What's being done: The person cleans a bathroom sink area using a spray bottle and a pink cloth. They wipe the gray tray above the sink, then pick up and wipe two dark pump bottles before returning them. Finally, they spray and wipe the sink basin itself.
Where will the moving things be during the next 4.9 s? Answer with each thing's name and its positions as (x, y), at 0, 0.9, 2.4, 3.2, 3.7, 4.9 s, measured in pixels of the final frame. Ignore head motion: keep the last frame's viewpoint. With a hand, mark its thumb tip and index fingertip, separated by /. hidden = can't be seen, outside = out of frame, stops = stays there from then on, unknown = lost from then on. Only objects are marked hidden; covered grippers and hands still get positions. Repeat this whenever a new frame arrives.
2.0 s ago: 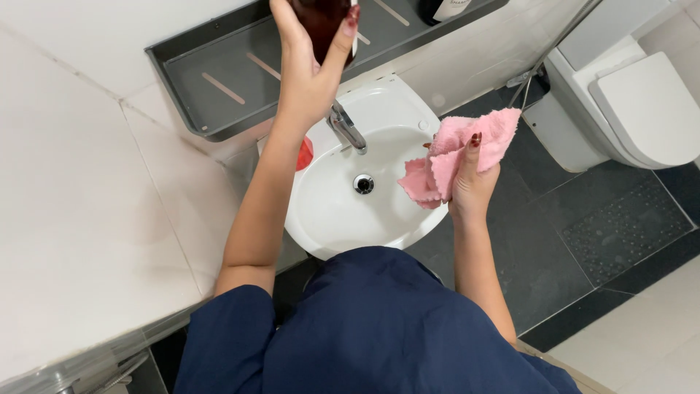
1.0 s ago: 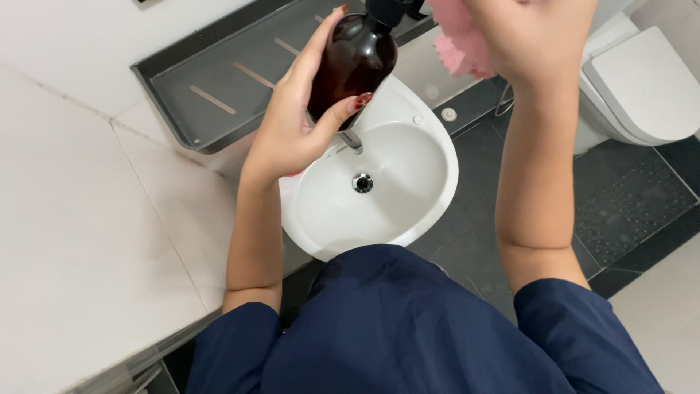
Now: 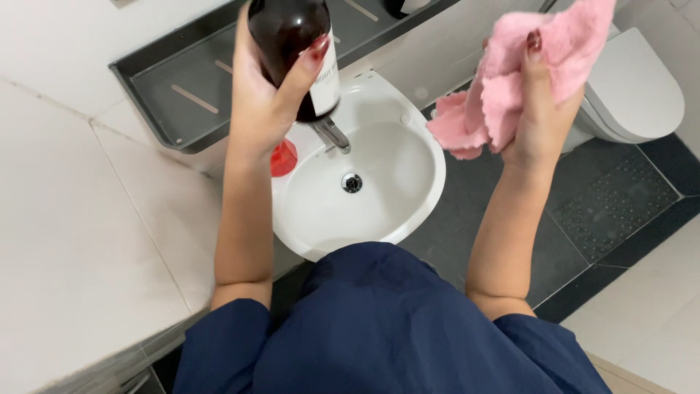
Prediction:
dark brown pump bottle: (297, 53) (281, 29) (281, 23) (280, 38) stops
pink cloth: (520, 77) (451, 90) hidden (412, 131) (429, 144) (411, 145)
red spray bottle: (281, 156) (281, 156) (281, 156) (281, 156) (281, 156) (276, 96)
left hand: (294, 53)/(299, 13) (298, 37)/outside (301, 55)/outside (257, 168)/(258, 167) (291, 158)/(234, 144) (282, 143)/(255, 137)
right hand: (536, 51)/(537, 29) (430, 92)/(437, 72) unknown

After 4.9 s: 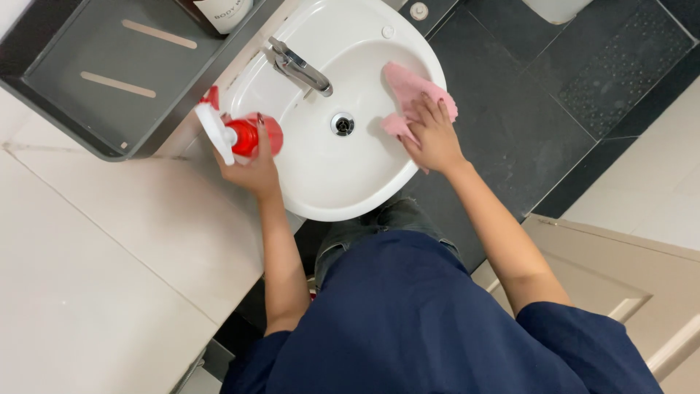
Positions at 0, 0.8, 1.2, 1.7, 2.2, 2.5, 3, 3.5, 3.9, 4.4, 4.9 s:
pink cloth: (417, 101) (407, 137) (407, 137) (407, 137) (407, 137) (407, 137) (401, 129) (388, 147) (391, 164) (473, 174) (524, 167)
red spray bottle: (245, 136) (256, 139) (253, 135) (252, 133) (255, 125) (252, 128) (257, 120) (280, 128) (352, 175) (378, 190) (393, 189)
small white cap: (387, 32) (396, 47) (472, 2) outside outside outside hidden hidden hidden hidden hidden
left hand: (259, 122)/(224, 121) (275, 129)/(237, 120) (273, 127)/(235, 120) (271, 126)/(233, 114) (273, 122)/(239, 107) (271, 123)/(236, 109) (274, 111)/(221, 92) (269, 102)/(252, 84) (347, 142)/(350, 126) (382, 144)/(384, 141) (396, 133)/(397, 135)
right hand: (401, 142)/(407, 131) (391, 60)/(394, 37) (463, 8)/outside outside outside outside (383, 162)/(391, 132) (378, 177)/(382, 160) (378, 190)/(382, 176) (472, 171)/(468, 171) (522, 156)/(511, 156)

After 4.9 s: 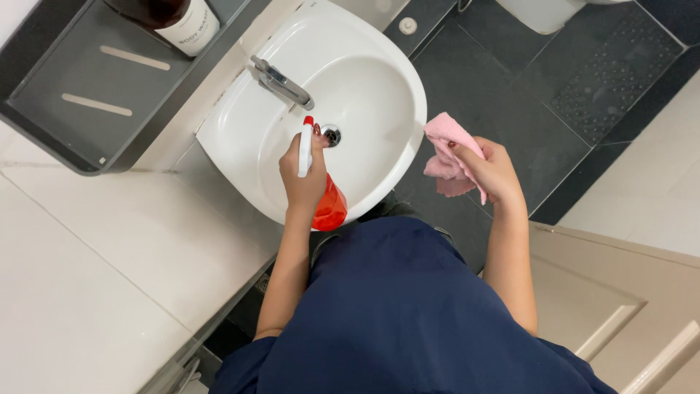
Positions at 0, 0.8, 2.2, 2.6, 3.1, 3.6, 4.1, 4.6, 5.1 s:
pink cloth: (453, 155) (441, 123) (317, 24) (315, 24) (362, 31) (388, 63) (407, 101) (390, 157) (414, 121)
red spray bottle: (322, 188) (323, 174) (312, 164) (310, 162) (311, 166) (315, 174) (317, 174) (322, 179) (326, 182)
left hand: (316, 133)/(323, 135) (310, 124)/(312, 139) (308, 129)/(306, 118) (305, 126)/(306, 119) (306, 127)/(307, 120) (305, 134)/(304, 123) (308, 138)/(304, 124) (313, 142)/(316, 127) (315, 147)/(317, 130)
right hand: (458, 146)/(452, 147) (445, 113)/(438, 117) (294, 46)/(305, 9) (297, 40)/(300, 0) (358, 31)/(384, 26) (388, 70)/(409, 58) (406, 110)/(415, 97) (383, 163)/(419, 148) (409, 118)/(418, 105)

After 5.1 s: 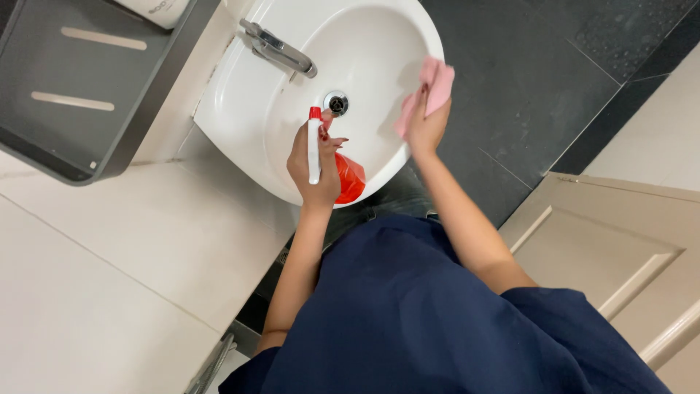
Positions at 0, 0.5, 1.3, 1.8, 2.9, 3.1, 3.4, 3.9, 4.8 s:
pink cloth: (429, 92) (395, 10) (423, 173) (401, 154) (435, 101) (408, 142) (444, 82) (469, 46) (403, 21)
red spray bottle: (337, 170) (330, 164) (352, 175) (332, 189) (310, 199) (311, 198) (313, 200) (310, 207) (309, 194)
left hand: (322, 133)/(323, 113) (316, 141)/(315, 118) (339, 151)/(337, 126) (296, 188)/(304, 150) (262, 198)/(276, 164) (261, 199)/(277, 163) (268, 199)/(281, 162) (269, 205)/(289, 173) (268, 201)/(283, 162)
right hand: (423, 88)/(432, 72) (398, 2)/(414, 2) (427, 163)/(426, 158) (377, 173)/(393, 142) (416, 106)/(442, 84) (387, 147)/(430, 131) (426, 87)/(463, 63) (465, 43)/(457, 53) (392, 41)/(372, 38)

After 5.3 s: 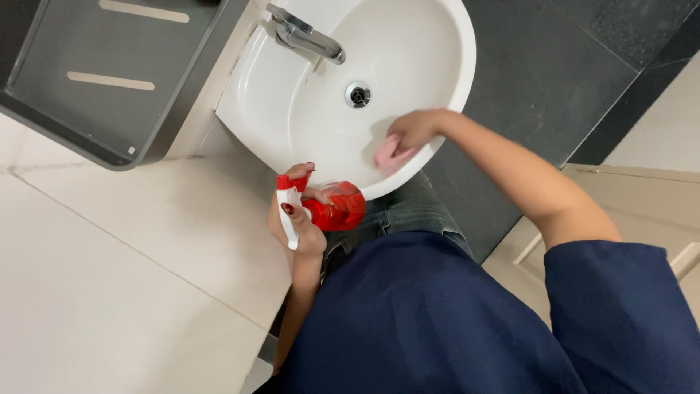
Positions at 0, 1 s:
pink cloth: (392, 153) (450, 102)
right hand: (405, 150)/(398, 149) (417, 123)/(421, 106)

